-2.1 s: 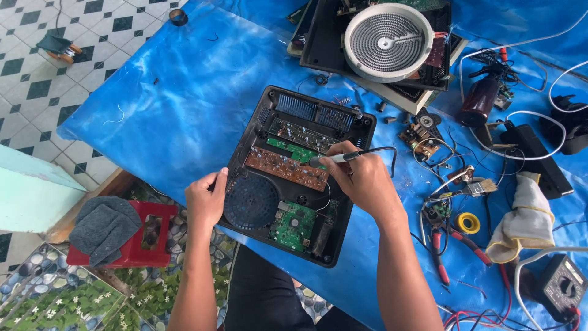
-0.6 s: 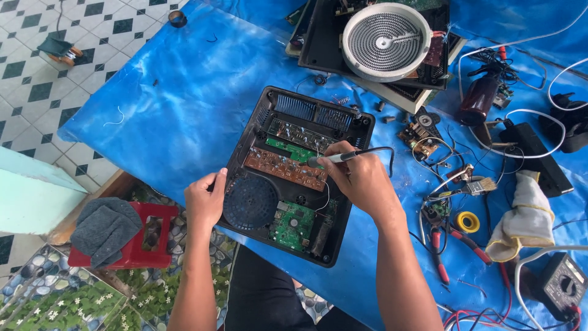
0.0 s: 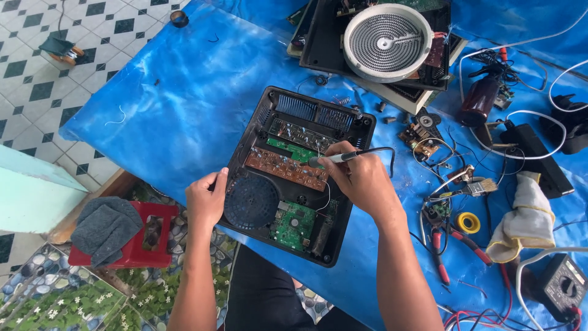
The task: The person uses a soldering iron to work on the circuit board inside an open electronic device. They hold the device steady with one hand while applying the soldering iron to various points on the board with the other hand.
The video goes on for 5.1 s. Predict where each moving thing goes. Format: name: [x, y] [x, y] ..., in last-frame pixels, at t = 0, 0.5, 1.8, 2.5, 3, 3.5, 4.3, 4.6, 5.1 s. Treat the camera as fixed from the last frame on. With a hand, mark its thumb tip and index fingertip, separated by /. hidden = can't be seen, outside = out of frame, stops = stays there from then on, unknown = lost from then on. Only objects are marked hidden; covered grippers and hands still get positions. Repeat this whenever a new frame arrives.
soldering iron with grey and white handle: [336, 158] [336, 159] [366, 157] [361, 159] stops
right hand: [323, 162]/[328, 158] [323, 163]/[328, 158] [349, 156]/[353, 157] [343, 160]/[350, 162] [339, 161]/[346, 161] stops

